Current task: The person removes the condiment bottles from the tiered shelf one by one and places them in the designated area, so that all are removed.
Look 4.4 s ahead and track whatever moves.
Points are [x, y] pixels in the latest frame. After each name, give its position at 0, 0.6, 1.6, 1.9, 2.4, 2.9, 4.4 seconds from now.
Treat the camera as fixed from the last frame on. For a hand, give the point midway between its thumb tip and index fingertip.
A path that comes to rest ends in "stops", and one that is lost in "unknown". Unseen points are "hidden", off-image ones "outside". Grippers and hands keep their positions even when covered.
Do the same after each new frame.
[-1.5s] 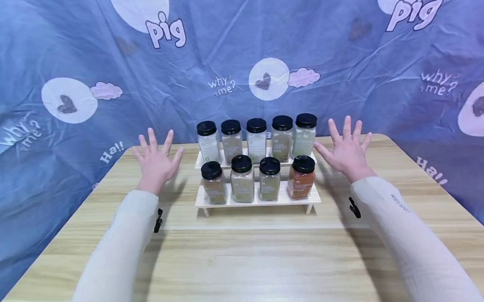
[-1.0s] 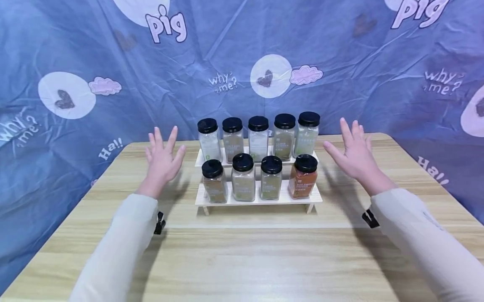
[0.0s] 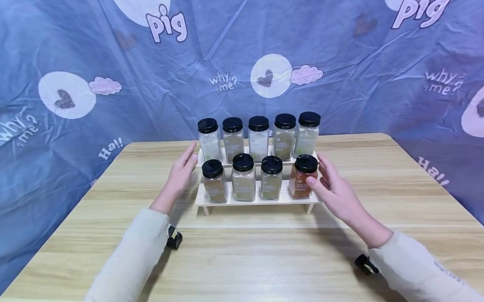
red spice jar with black lid: [303, 177] [304, 176] [305, 177] [310, 178] [325, 178] [342, 168] [335, 141]
right hand: [319, 166] [307, 175] [305, 176] [311, 176] [325, 179] [345, 168] [341, 137]

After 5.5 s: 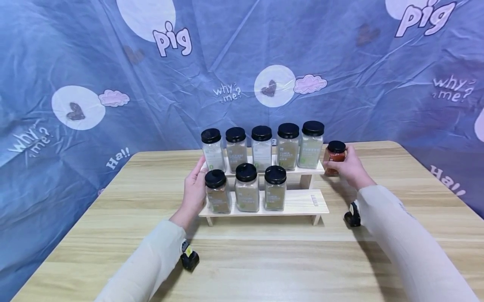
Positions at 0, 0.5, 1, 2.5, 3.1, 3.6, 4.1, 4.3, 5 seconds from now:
olive-green spice jar with black lid: [275, 188] [275, 188] [275, 188] [275, 188] [275, 188] [275, 189] [276, 189] [280, 186] [292, 175]
right hand: [339, 157] [344, 146] [350, 139] [284, 186] [275, 189] [274, 188] [276, 190] [279, 187] [291, 176]

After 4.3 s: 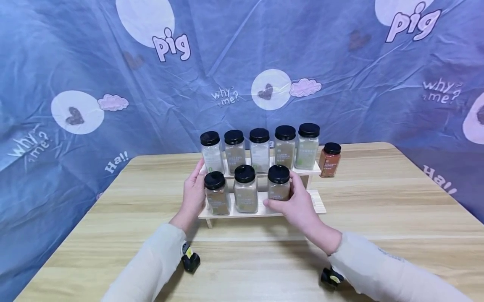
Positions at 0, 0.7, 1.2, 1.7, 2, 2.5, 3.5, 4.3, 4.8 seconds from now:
olive-green spice jar with black lid: [278, 186] [289, 176] [300, 167] [323, 153] [336, 146] [353, 144] [358, 150] [355, 156] [349, 160]
right hand: [277, 187] [288, 176] [298, 167] [319, 152] [333, 146] [353, 143] [358, 150] [357, 158] [354, 162]

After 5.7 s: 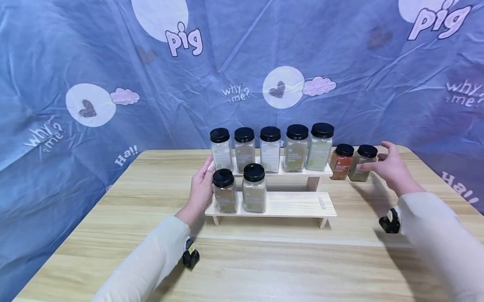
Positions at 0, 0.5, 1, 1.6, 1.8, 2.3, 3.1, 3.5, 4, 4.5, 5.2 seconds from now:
right hand: [379, 154] [378, 136] [369, 143] [322, 168] [304, 177] [277, 185] [259, 188] [259, 190] [259, 190] [258, 192] [269, 186]

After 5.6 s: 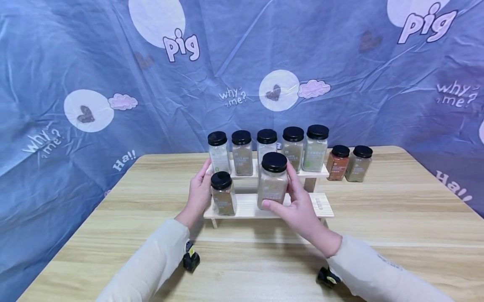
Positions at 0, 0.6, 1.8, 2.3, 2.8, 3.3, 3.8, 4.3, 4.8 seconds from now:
beige spice jar with black lid: [273, 182] [295, 175] [347, 169] [375, 164] [389, 164] [396, 162] [388, 158] [385, 159] [381, 161]
right hand: [279, 181] [304, 175] [353, 174] [379, 169] [398, 168] [403, 165] [396, 163] [393, 163] [389, 166]

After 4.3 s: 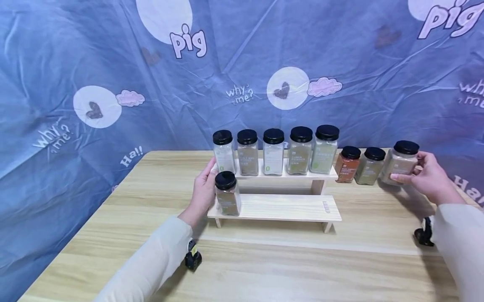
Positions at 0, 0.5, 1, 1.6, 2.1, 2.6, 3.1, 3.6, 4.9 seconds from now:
right hand: [407, 167] [403, 170] [403, 170] [416, 158] [418, 139] [386, 139] [336, 149] [288, 163] [238, 192]

